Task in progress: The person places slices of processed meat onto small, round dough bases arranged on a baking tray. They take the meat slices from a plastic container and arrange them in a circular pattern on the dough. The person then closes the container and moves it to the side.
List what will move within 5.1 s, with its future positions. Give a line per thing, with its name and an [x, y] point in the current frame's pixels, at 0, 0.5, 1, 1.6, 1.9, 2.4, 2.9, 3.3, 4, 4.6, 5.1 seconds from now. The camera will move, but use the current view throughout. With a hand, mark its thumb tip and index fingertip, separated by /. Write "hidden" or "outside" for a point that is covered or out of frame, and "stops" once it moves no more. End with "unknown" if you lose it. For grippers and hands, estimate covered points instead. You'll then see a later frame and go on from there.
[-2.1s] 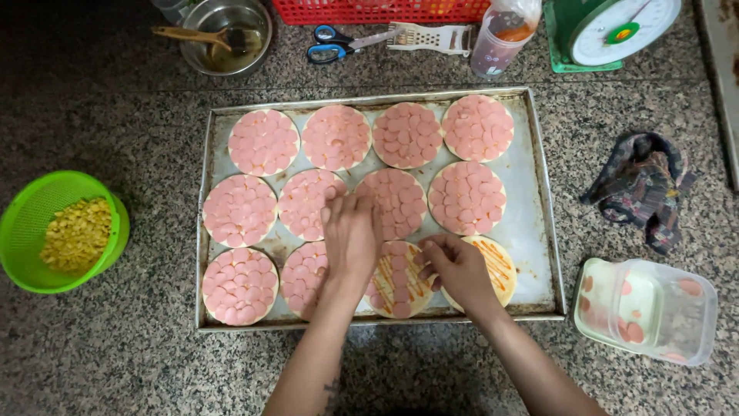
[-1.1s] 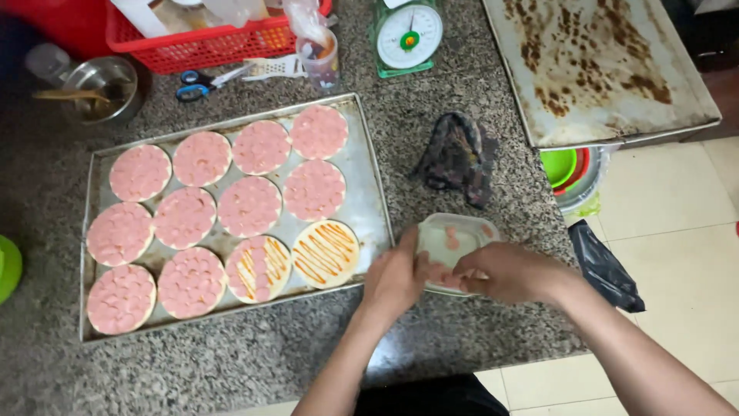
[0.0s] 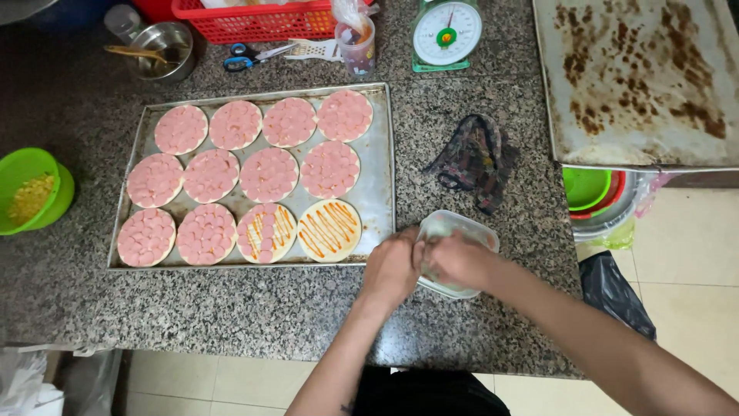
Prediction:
handful of pink meat slices: hidden [435, 231] [336, 244] [289, 245] [288, 243] [278, 244] [271, 239] [287, 232] [279, 234] [268, 231] [284, 233]
left hand: [422, 246]/[418, 243] [408, 238]/[411, 223] [315, 250]/[310, 252] [248, 256]/[250, 260] [253, 254]/[250, 257] [245, 246]/[244, 245] [245, 236]/[246, 232] [259, 223]/[260, 223] [260, 222]/[260, 221] [250, 231]/[251, 238] [255, 230]/[249, 233]
right hand: [433, 271]/[433, 269] [442, 229]/[435, 220] [333, 229]/[335, 237] [289, 241]/[294, 241] [286, 240]/[294, 238] [279, 231]/[283, 237] [268, 229]/[274, 234] [288, 221]/[293, 226] [282, 228]/[284, 228] [271, 236]/[275, 227] [280, 233]/[289, 225]

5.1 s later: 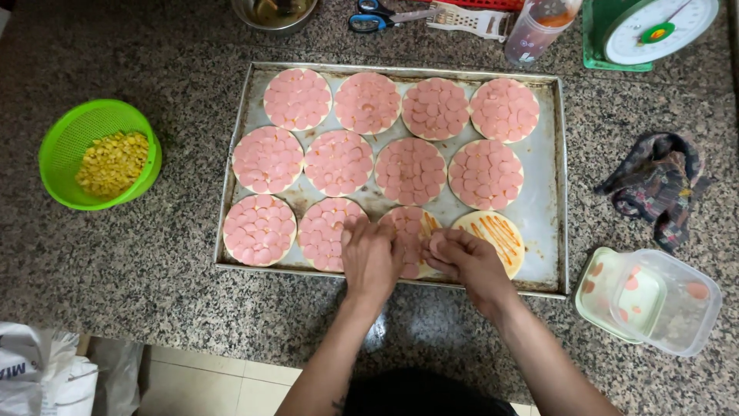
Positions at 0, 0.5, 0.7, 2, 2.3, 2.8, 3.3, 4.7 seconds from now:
handful of pink meat slices: [440, 246] [438, 252] [440, 254] [425, 249] [424, 250] [434, 241] [425, 243] [427, 246]
left hand: [401, 237]/[392, 240] [432, 244]/[423, 241] [433, 244]/[424, 244] [417, 247]/[420, 228] [418, 246]/[411, 243] [398, 235]/[394, 232] [393, 231]/[384, 230] [397, 240]/[390, 235]
right hand: [434, 245]/[432, 233] [434, 234]/[429, 232] [434, 234]/[429, 234] [426, 248]/[425, 240] [421, 246]/[418, 242] [432, 243]/[428, 236] stops

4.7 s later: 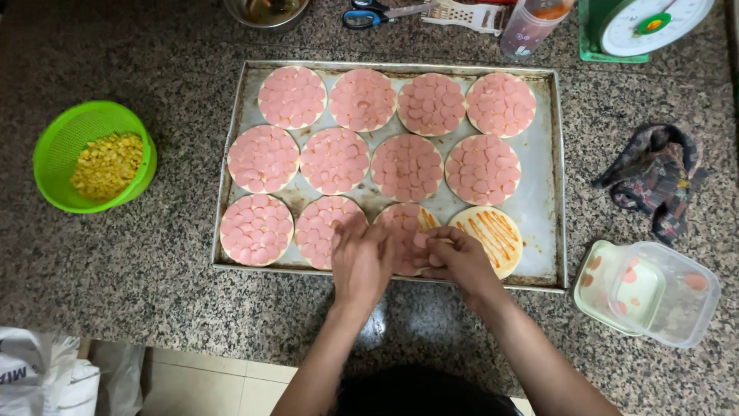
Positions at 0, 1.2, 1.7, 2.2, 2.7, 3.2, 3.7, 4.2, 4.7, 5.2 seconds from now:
handful of pink meat slices: [425, 243] [464, 240] [457, 245] [453, 250] [454, 250] [454, 250] [455, 250] [454, 251] [471, 239] [465, 238]
left hand: [394, 237]/[388, 232] [425, 213]/[416, 213] [456, 238]/[453, 237] [445, 233]/[439, 243] [450, 235]/[454, 234] [450, 239]/[441, 248] [450, 235]/[449, 238] [454, 243]/[452, 241] [443, 233]/[436, 236] [438, 228]/[431, 226]
right hand: [427, 241]/[423, 236] [465, 231]/[454, 225] [458, 233]/[447, 218] [451, 239]/[441, 231] [452, 240]/[441, 233] [449, 237]/[440, 236] [451, 235]/[442, 235] [451, 240]/[444, 234] [474, 234]/[469, 225] [465, 234]/[462, 228]

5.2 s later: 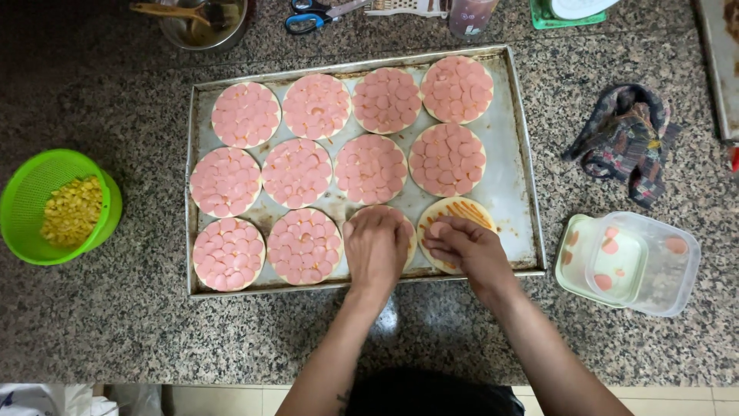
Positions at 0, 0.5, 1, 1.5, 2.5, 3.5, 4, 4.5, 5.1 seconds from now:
small bunch of pink meat slices: hidden hidden hidden hidden hidden [604, 281] [604, 281] [604, 281] [585, 266]
left hand: [408, 226]/[401, 225] [406, 221]/[397, 233] [394, 233]/[390, 233] [406, 243]/[396, 246] [410, 261]/[405, 256] [406, 244]/[392, 249] [533, 258]/[528, 240] [598, 267]/[582, 239] [598, 267]/[585, 246]
right hand: [437, 229]/[435, 222] [436, 232]/[429, 227] [444, 233]/[437, 225] [447, 239]/[443, 226] [446, 232]/[442, 218] [473, 221]/[460, 233] [679, 236]/[664, 224] [581, 269]/[581, 235] [580, 271]/[592, 264]

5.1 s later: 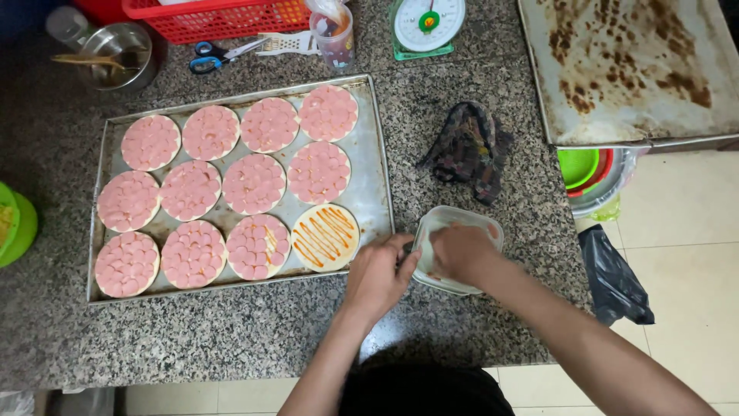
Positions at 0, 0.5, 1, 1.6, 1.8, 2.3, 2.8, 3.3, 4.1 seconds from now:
small bunch of pink meat slices: [415, 256] [391, 243] [297, 255] [278, 264] [299, 258] [303, 253] [296, 250] [292, 248] hidden
left hand: [416, 255]/[414, 239] [376, 245]/[384, 232] [268, 259]/[269, 241] [236, 261]/[235, 262] [244, 260]/[245, 264] [265, 264]/[259, 265] [267, 264]/[260, 265] [245, 232]/[246, 232] [266, 232]/[260, 238]
right hand: [434, 265]/[448, 259] [393, 232]/[388, 232] [298, 247]/[296, 268] [273, 257]/[271, 270] [295, 260]/[295, 251] [302, 249]/[305, 242] [293, 246]/[297, 244] [287, 239]/[292, 236] [298, 238]/[299, 241]

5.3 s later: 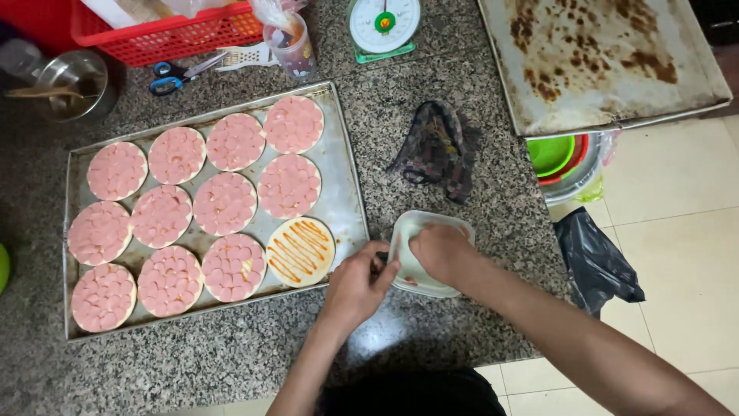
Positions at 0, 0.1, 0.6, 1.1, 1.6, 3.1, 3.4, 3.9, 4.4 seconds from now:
few pink meat slices: hidden hidden [400, 265] [402, 251] [301, 258] [263, 264] [263, 264] [244, 268] hidden
left hand: [398, 267]/[392, 252] [398, 266]/[391, 252] [399, 263]/[394, 256] [378, 253]/[380, 242] [299, 259]/[300, 263] [242, 263]/[241, 262] [244, 266]/[239, 261] [242, 272]/[238, 269] [245, 276]/[244, 277]
right hand: [422, 256]/[427, 256] [410, 259]/[415, 258] [391, 264]/[396, 265] [401, 245]/[402, 246] [316, 246]/[319, 247] [274, 263]/[280, 260] [270, 262]/[279, 259] [257, 271]/[263, 265] [266, 267]/[272, 264]

